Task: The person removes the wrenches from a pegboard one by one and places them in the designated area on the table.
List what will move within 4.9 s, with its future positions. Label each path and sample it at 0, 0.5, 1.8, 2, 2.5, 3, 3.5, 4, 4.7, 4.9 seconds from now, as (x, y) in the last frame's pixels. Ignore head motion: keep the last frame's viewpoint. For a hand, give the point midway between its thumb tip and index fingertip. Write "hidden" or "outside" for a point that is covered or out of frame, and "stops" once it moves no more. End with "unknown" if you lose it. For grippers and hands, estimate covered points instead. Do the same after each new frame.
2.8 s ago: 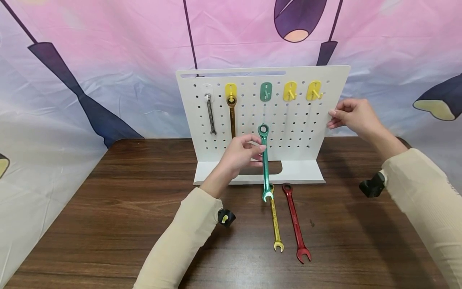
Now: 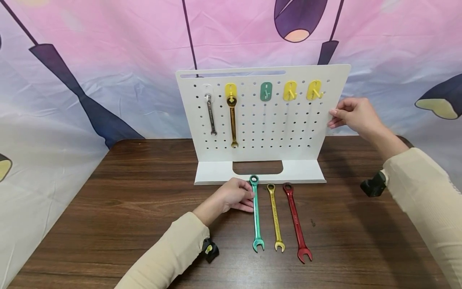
left hand: (250, 196) (249, 198) (248, 201) (247, 198) (245, 192) (244, 186) (242, 175) (236, 164) (224, 140) (223, 133)

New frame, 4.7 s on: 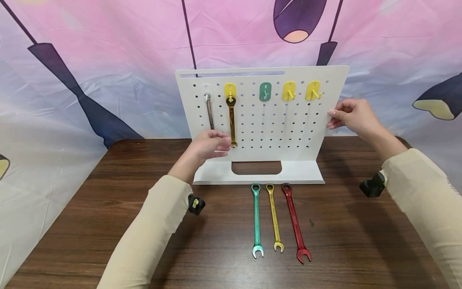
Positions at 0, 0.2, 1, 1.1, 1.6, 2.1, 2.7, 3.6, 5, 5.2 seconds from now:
shiny gold combination wrench: (232, 122) (232, 122) (232, 122) (232, 122) (233, 123) (234, 128) (234, 132) (235, 133) (239, 190) (239, 195)
left hand: (224, 140) (223, 132) (222, 119) (223, 117) (227, 117) (228, 119) (228, 122) (228, 120) (233, 175) (234, 180)

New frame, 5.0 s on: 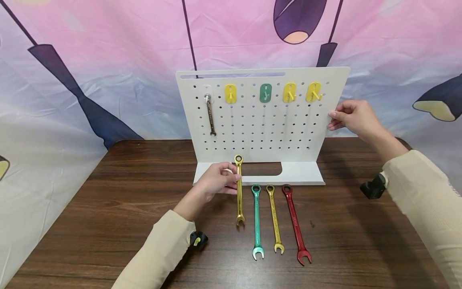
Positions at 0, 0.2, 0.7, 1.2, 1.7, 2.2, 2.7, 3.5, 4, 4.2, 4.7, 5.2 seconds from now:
shiny gold combination wrench: (239, 191) (240, 196) (240, 209) (240, 214) (240, 218) stops
left hand: (234, 176) (234, 181) (235, 194) (235, 200) (235, 204) (233, 204) (230, 198) (216, 161) (209, 144) (206, 138) (200, 121) (201, 112)

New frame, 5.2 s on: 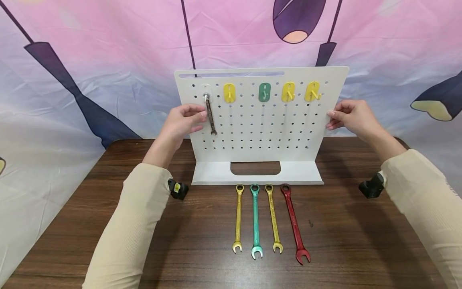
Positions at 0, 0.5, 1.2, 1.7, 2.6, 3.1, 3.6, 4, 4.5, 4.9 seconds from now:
small silver wrench: (210, 115) (213, 115) (210, 123) (209, 126) (207, 124) (210, 132) (218, 158) (219, 175) (222, 193) (223, 200)
left hand: (200, 112) (204, 111) (204, 114) (203, 115) (200, 111) (204, 119) (212, 145) (214, 164) (218, 180) (218, 187)

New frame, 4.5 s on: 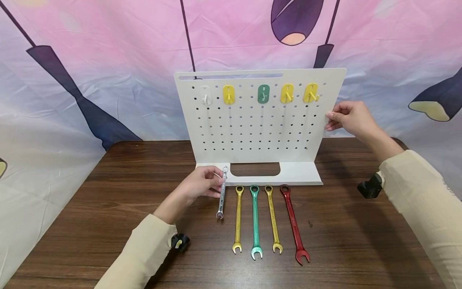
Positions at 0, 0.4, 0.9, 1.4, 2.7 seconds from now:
small silver wrench: (222, 193) (223, 201) (223, 207) stops
left hand: (218, 181) (218, 188) (219, 194) (218, 195) (215, 194)

